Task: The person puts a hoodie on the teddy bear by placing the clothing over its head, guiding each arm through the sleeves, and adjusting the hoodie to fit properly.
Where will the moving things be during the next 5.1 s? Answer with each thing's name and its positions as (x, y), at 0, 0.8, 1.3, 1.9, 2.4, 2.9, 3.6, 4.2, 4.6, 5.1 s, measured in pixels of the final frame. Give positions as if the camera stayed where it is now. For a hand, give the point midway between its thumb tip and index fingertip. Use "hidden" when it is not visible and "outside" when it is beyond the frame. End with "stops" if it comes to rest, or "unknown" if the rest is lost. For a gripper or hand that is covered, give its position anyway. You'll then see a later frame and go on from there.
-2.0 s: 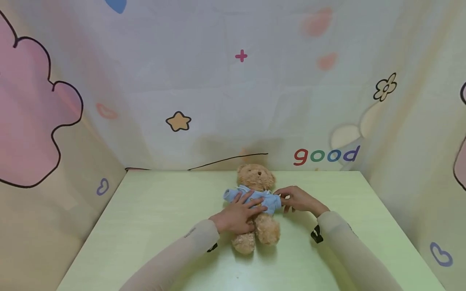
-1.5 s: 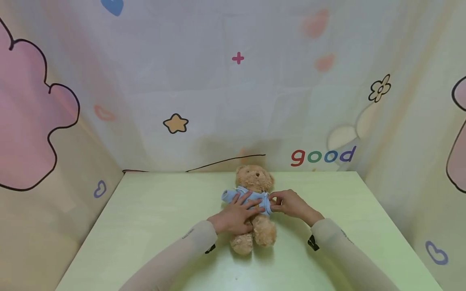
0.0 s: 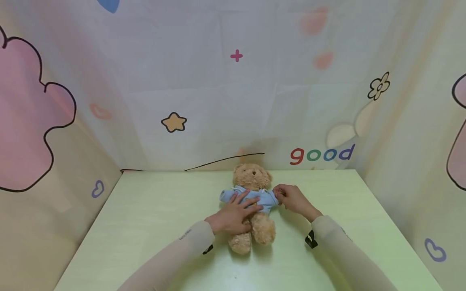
right hand: (273, 191) (272, 193) (273, 192) (261, 192) (247, 202) (248, 203) (246, 203) (245, 204) (252, 198) (270, 189)

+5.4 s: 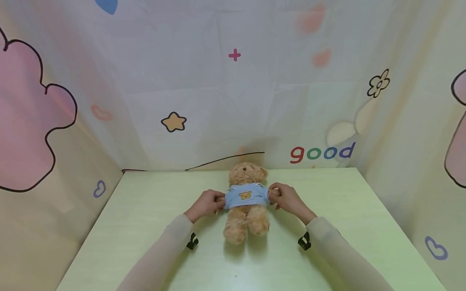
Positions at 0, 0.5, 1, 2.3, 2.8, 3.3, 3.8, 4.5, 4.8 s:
light blue toy hoodie: (246, 196) (246, 196) (244, 198) (245, 195) (249, 199) (244, 195) (240, 179) (245, 180) (247, 185)
left hand: (229, 196) (222, 191) (227, 198) (221, 194) (222, 198) (234, 194) (234, 179) (240, 189) (244, 195)
right hand: (268, 190) (274, 191) (267, 191) (276, 192) (270, 193) (255, 198) (252, 190) (259, 189) (256, 195)

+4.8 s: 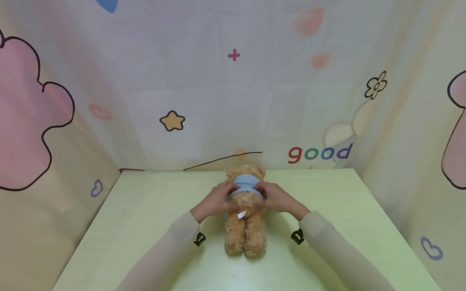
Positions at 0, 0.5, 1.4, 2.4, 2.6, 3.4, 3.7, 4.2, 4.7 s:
tan teddy bear: (245, 208) (244, 207) (244, 208) (247, 206) (246, 205) (246, 205) (245, 205) (239, 196) (244, 206)
light blue toy hoodie: (245, 185) (244, 194) (244, 201) (247, 192) (246, 192) (246, 191) (245, 190) (246, 181) (244, 196)
left hand: (242, 195) (237, 204) (237, 211) (227, 199) (231, 200) (223, 194) (236, 199) (237, 185) (235, 198)
right hand: (255, 195) (253, 202) (255, 212) (266, 197) (264, 199) (266, 196) (256, 190) (255, 185) (259, 193)

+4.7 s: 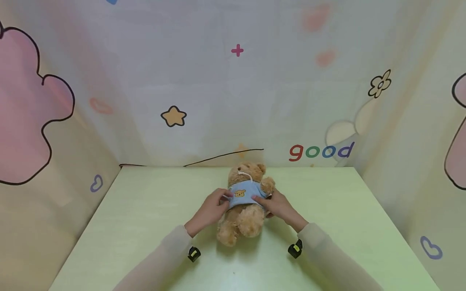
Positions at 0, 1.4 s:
left hand: (236, 196) (221, 188)
right hand: (259, 191) (269, 187)

